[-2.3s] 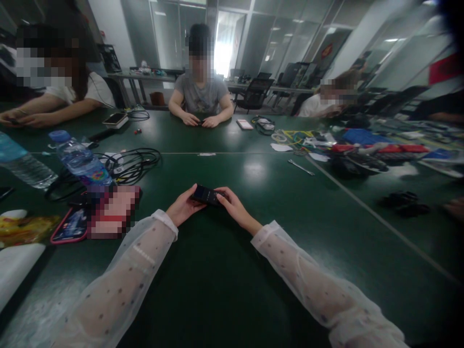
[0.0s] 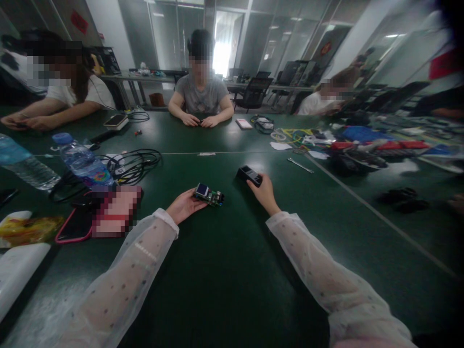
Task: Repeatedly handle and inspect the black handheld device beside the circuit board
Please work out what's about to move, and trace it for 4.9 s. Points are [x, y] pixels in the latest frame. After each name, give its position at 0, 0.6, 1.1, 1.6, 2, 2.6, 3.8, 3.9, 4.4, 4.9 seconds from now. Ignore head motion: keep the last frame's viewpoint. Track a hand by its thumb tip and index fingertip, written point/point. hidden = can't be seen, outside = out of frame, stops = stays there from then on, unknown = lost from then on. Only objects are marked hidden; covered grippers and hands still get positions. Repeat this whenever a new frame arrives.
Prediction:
black device cover shell: [249, 177] [249, 177] [249, 177] [249, 176] [226, 180] [210, 195] stops
right hand: [248, 180]/[256, 175] [248, 181]/[256, 175] [248, 182]/[256, 175] [249, 181]/[256, 173] [227, 188]/[232, 175] [212, 206]/[213, 189] [224, 191]/[221, 185] stops

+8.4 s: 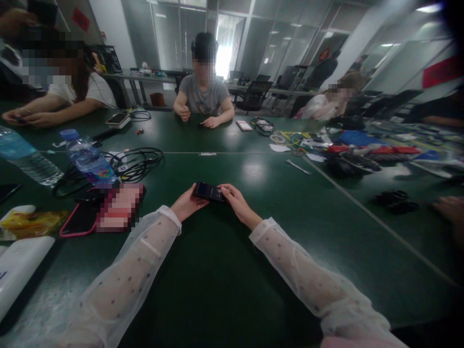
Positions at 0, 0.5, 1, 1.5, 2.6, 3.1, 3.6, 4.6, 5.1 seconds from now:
black device cover shell: [210, 192] [208, 192] [209, 193] [233, 173] [249, 176] [249, 176] [248, 175] [209, 194] [211, 194]
right hand: [223, 189]/[218, 188] [221, 187]/[217, 189] [210, 202]/[212, 186] [233, 180]/[240, 168] [249, 181]/[256, 172] [249, 181]/[258, 171] [250, 180]/[257, 170] [216, 204]/[213, 189] [215, 204]/[214, 189]

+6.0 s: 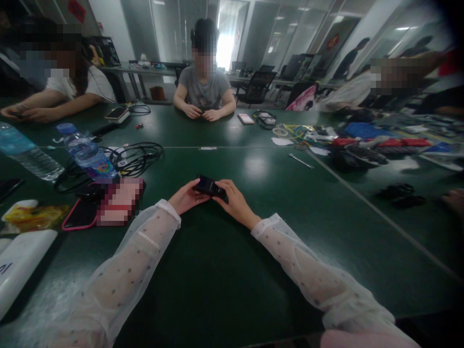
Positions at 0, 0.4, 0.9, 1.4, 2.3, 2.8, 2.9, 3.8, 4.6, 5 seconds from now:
black device cover shell: [211, 189] [211, 188] [211, 188] [211, 189] [209, 188] [211, 185] [215, 183] [246, 164] stops
right hand: [216, 198]/[215, 183] [216, 198]/[215, 183] [215, 198]/[215, 183] [215, 199]/[214, 183] [215, 199]/[213, 183] [218, 197]/[217, 181] [221, 195]/[221, 180] [248, 170]/[251, 161] stops

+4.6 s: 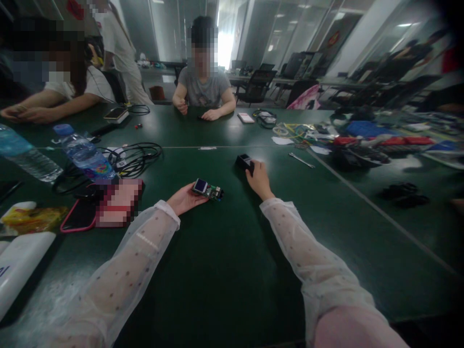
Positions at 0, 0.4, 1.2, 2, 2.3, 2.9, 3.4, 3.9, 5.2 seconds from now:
black device cover shell: [245, 163] [245, 164] [245, 164] [211, 187] [208, 190] [209, 191] [210, 191] [210, 191] [214, 183]
left hand: [197, 183]/[205, 183] [197, 183]/[205, 183] [197, 182]/[205, 183] [197, 184]/[205, 184] [190, 175]/[207, 184] [201, 182]/[208, 184] [202, 183]/[209, 183] [202, 184]/[206, 183] [196, 180]/[205, 182]
right hand: [248, 171]/[251, 161] [248, 171]/[251, 161] [248, 171]/[251, 161] [219, 199]/[218, 182] [215, 201]/[212, 184] [215, 202]/[213, 185] [216, 202]/[213, 185] [216, 202]/[213, 185] [221, 197]/[222, 179]

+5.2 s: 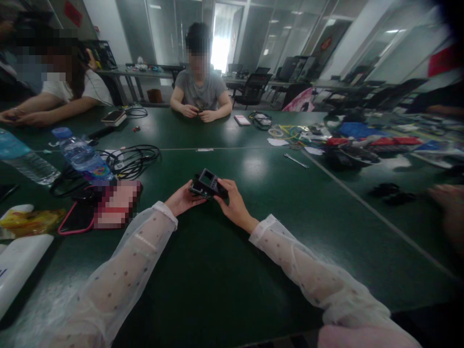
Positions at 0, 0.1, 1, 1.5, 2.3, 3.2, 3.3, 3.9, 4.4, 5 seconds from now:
black device cover shell: [211, 184] [220, 178] [246, 170] [245, 170] [245, 171] [211, 181] [211, 182] [203, 189] stops
right hand: [217, 197]/[218, 179] [225, 191]/[230, 173] [248, 178]/[252, 167] [248, 178]/[252, 167] [248, 178]/[252, 167] [219, 194]/[220, 175] [218, 194]/[219, 175] [211, 202]/[208, 184] stops

